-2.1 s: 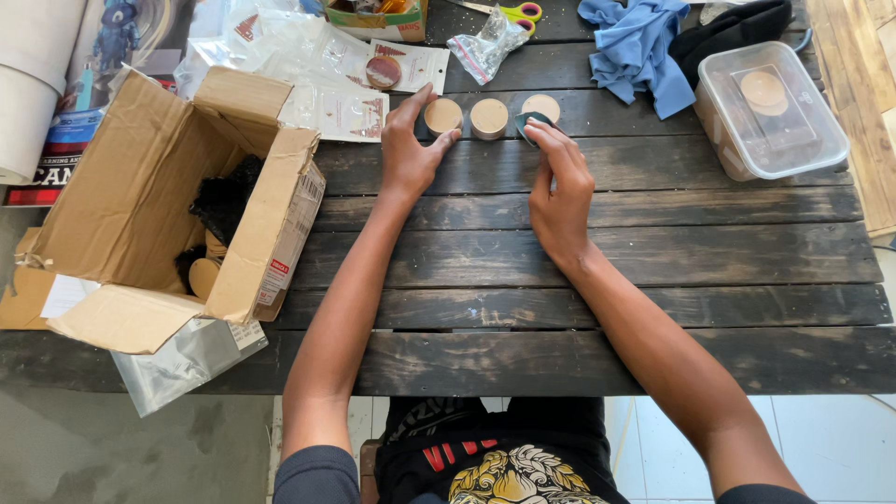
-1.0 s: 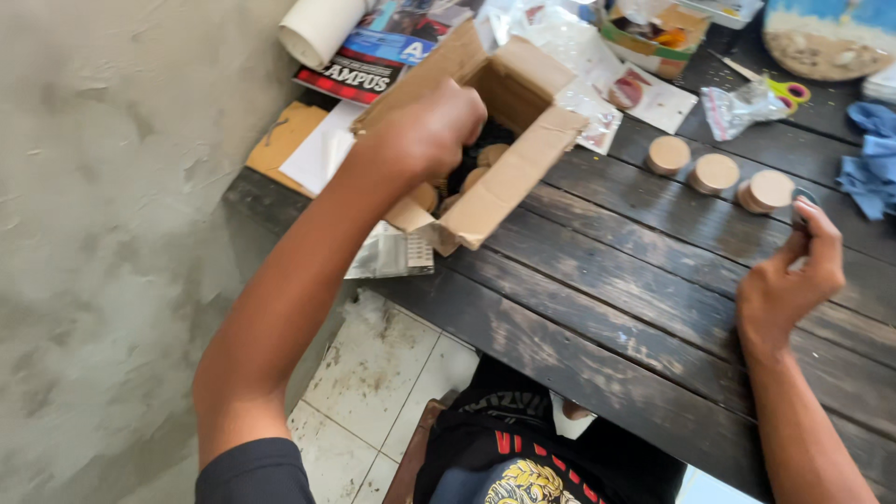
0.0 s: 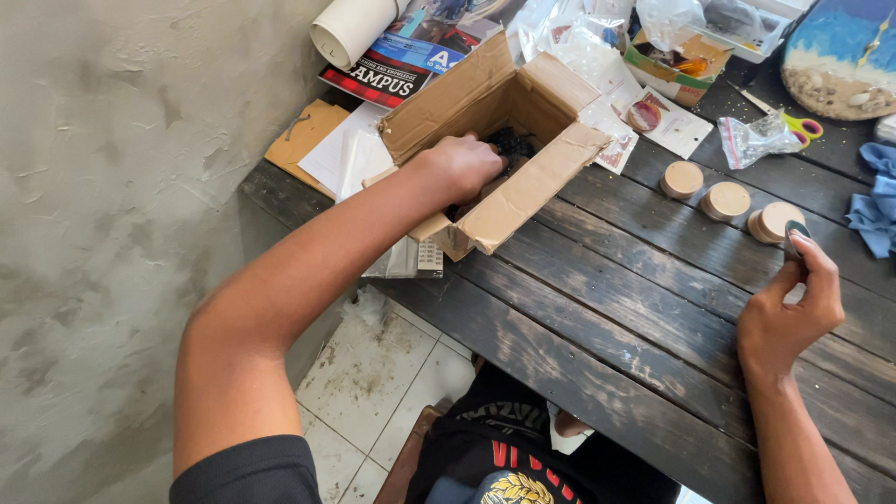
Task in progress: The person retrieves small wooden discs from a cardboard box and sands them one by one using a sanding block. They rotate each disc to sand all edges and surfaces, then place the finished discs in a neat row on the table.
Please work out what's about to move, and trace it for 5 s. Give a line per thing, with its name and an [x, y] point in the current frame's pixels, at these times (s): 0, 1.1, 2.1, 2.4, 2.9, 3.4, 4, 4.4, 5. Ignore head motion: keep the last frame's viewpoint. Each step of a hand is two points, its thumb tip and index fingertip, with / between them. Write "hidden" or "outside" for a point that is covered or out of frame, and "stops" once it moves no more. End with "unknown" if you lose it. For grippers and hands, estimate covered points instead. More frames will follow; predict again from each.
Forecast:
folded sandpaper: [795, 235] [776, 235] [767, 238] [767, 238] [772, 234] [776, 232] [769, 230] [761, 233] [756, 234]
left hand: [473, 183]/[490, 176] [469, 196]/[475, 191] [446, 189]/[460, 181] [465, 152]/[457, 154] [634, 316]/[624, 299] [621, 216]/[633, 198] [607, 253]/[612, 237] [615, 255]/[633, 222] [591, 251]/[618, 211]
right hand: [800, 262]/[794, 236] [785, 266]/[778, 241] [783, 265]/[774, 243] [780, 265]/[770, 242] [783, 258]/[776, 235] [786, 255]/[778, 232] [781, 254]/[772, 232] [772, 258]/[759, 238] [768, 257]/[760, 235]

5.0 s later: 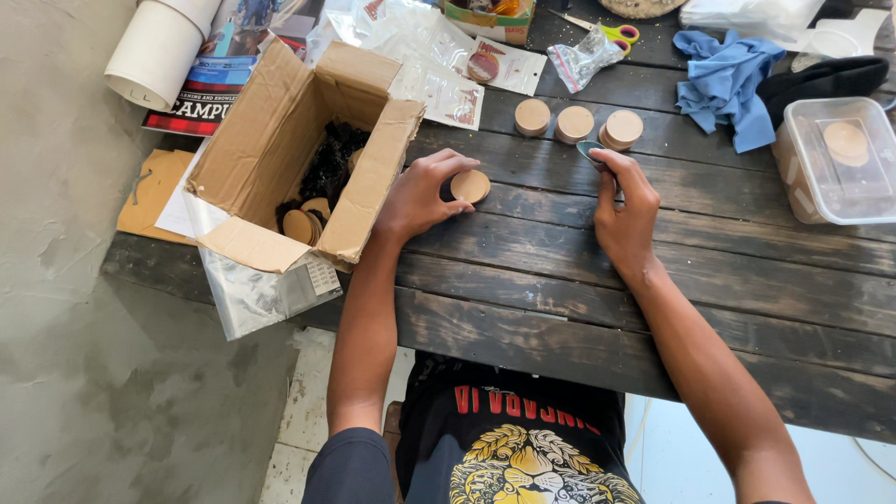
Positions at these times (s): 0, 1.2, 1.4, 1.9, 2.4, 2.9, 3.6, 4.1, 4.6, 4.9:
folded sandpaper: [589, 151] [584, 152] [586, 152] [596, 151] [599, 150] [595, 150] [576, 164] [560, 167] [576, 162] [563, 169]
single wooden disc: [470, 183] [471, 165] [467, 148] [519, 190] [564, 221] [546, 213] [537, 195] stops
left hand: [469, 212]/[478, 168] [443, 171]/[468, 167] [446, 154]/[463, 141] [509, 175]/[517, 161] [557, 233]/[562, 193] [555, 222]/[561, 203] [543, 210]/[537, 190] [538, 207]/[532, 198] stops
right hand: [607, 169]/[591, 152] [604, 170]/[588, 154] [605, 168]/[589, 152] [599, 168]/[595, 160] [598, 166]/[597, 162] [595, 167]/[596, 162] [576, 182]/[554, 171] [560, 193]/[536, 174] [577, 183]/[555, 163] [559, 192]/[537, 170]

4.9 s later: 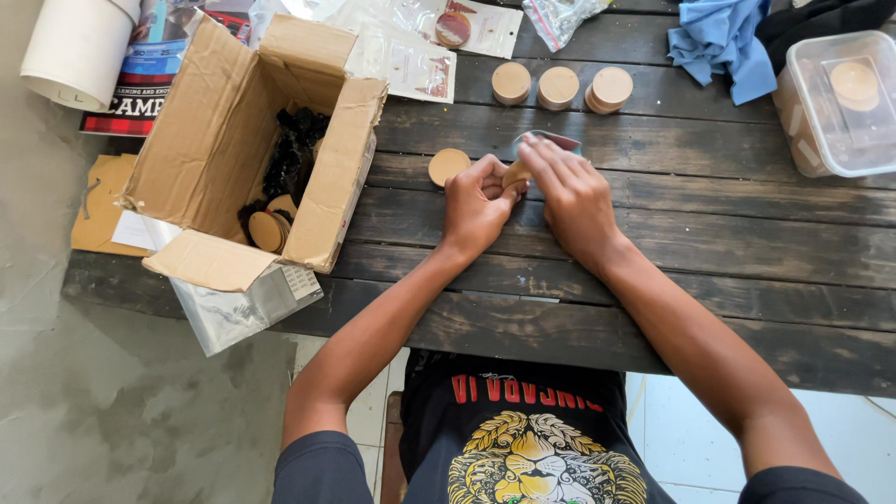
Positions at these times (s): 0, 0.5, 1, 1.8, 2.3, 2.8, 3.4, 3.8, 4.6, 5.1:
folded sandpaper: [549, 144] [568, 141] [555, 142] [566, 135] [563, 135] [559, 135] [553, 136] [538, 152] [538, 149] [558, 140]
left hand: [525, 185]/[518, 178] [525, 186]/[518, 180] [522, 185]/[516, 178] [519, 171]/[513, 156] [520, 170]/[512, 165] [521, 173]/[499, 161] [526, 175]/[501, 168] [516, 175]/[500, 177] stops
right hand: [546, 170]/[520, 148] [559, 161]/[537, 141] [551, 165]/[525, 144] [565, 156]/[539, 138] [562, 155]/[536, 139] [559, 156]/[533, 141] [551, 160]/[527, 146] [533, 178]/[504, 164] [540, 175]/[506, 157] [552, 163]/[524, 145]

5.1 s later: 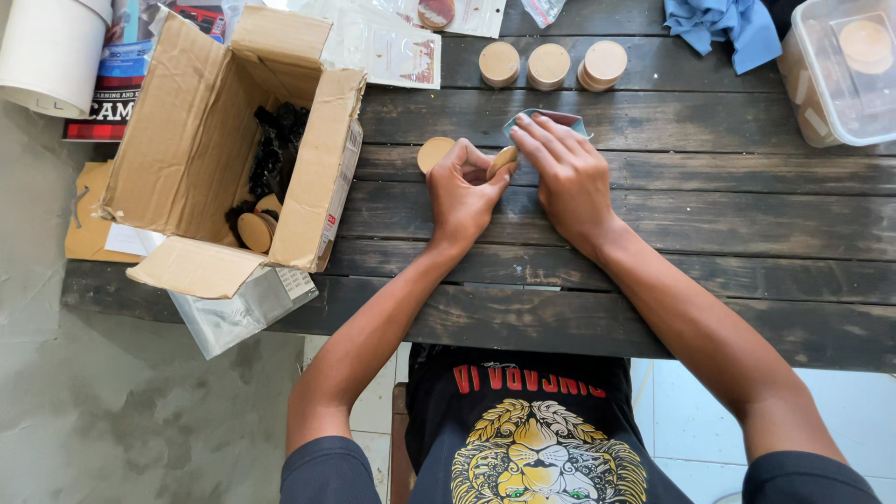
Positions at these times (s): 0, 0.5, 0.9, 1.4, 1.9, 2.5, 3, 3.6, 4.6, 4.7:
left hand: [511, 169]/[494, 167] [493, 141]/[492, 136] [513, 151]/[506, 146] [501, 150]/[494, 149] [499, 151]/[495, 159] [508, 151]/[499, 156] [504, 148]/[494, 152] [506, 159]/[491, 166] stops
right hand: [542, 148]/[512, 131] [556, 139]/[527, 116] [553, 140]/[525, 121] [526, 160]/[496, 141] [525, 163]/[491, 144] [544, 145]/[515, 122] [551, 140]/[521, 119] [530, 153]/[499, 137] [545, 141]/[514, 123] [550, 139]/[518, 120]

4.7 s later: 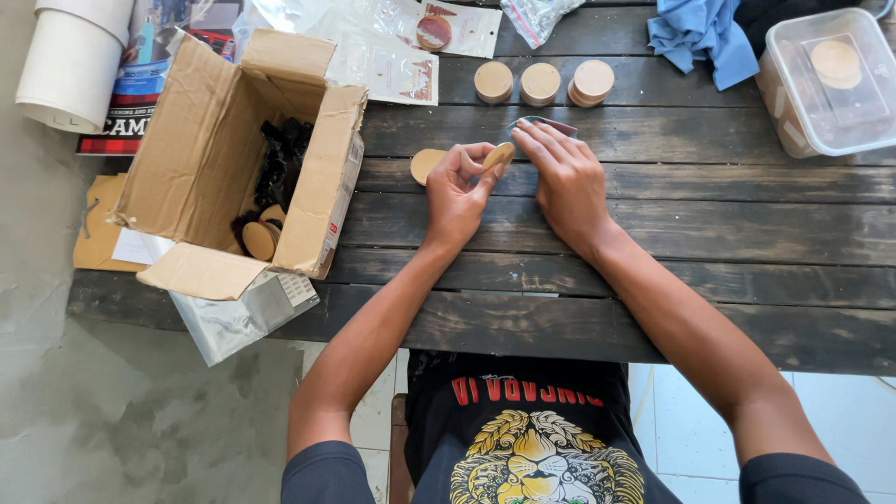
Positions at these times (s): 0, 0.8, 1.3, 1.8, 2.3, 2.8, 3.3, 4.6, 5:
folded sandpaper: [545, 127] [544, 124] [543, 128] [542, 129] [524, 141] stops
single wooden disc: [498, 157] [507, 174] [504, 173] [498, 174] [489, 176] [488, 175] [493, 175] [503, 180] [480, 162]
left hand: [502, 165]/[483, 173] [506, 161]/[500, 142] [512, 173]/[513, 158] [507, 169]/[498, 160] [500, 168]/[495, 160] [499, 165]/[498, 160] [503, 168]/[499, 161] [520, 178]/[514, 162] [487, 152]/[484, 145]
right hand: [543, 151]/[513, 133] [544, 148]/[514, 129] [547, 152]/[516, 134] [548, 151]/[517, 137] [535, 161]/[506, 156] [537, 161]/[508, 153] [533, 164]/[503, 155] stops

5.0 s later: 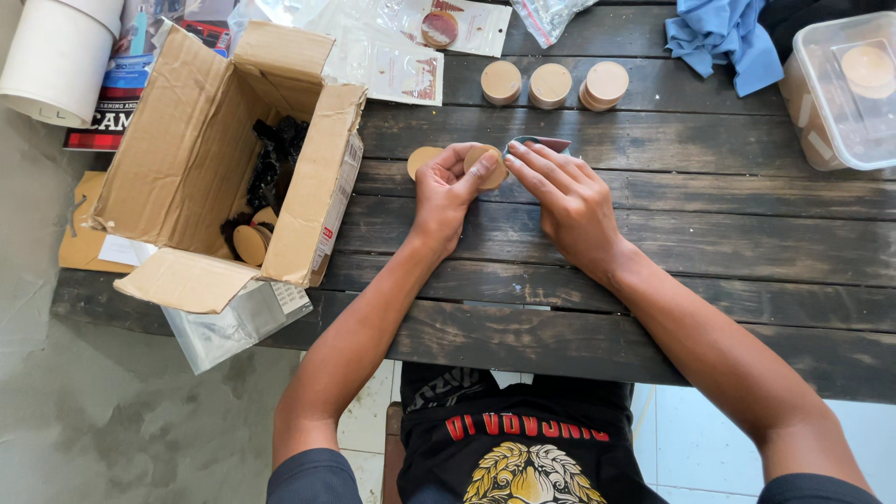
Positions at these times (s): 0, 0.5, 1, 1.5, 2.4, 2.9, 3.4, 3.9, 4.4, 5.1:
folded sandpaper: [536, 146] [535, 144] [539, 143] [541, 143] [545, 140] [548, 139] [545, 143] [540, 139] [554, 130] [539, 144]
single wooden disc: [484, 167] [504, 182] [500, 176] [492, 167] [510, 185] [494, 167] [483, 163] [478, 152] [503, 172] [488, 163]
left hand: [492, 156]/[489, 149] [519, 178]/[512, 162] [500, 159]/[507, 157] [487, 154]/[486, 149] [501, 169]/[498, 172] [486, 156]/[473, 164] [475, 155]/[465, 161] [467, 150]/[456, 160] [495, 167]/[480, 176] [483, 160]/[466, 170]
right hand: [541, 176]/[505, 159] [543, 170]/[508, 154] [545, 169]/[513, 153] [545, 176]/[506, 160] [549, 169]/[508, 154] [549, 177]/[508, 159] [536, 187]/[498, 166] [529, 188]/[496, 168] [554, 173]/[511, 153] [530, 188]/[493, 175]

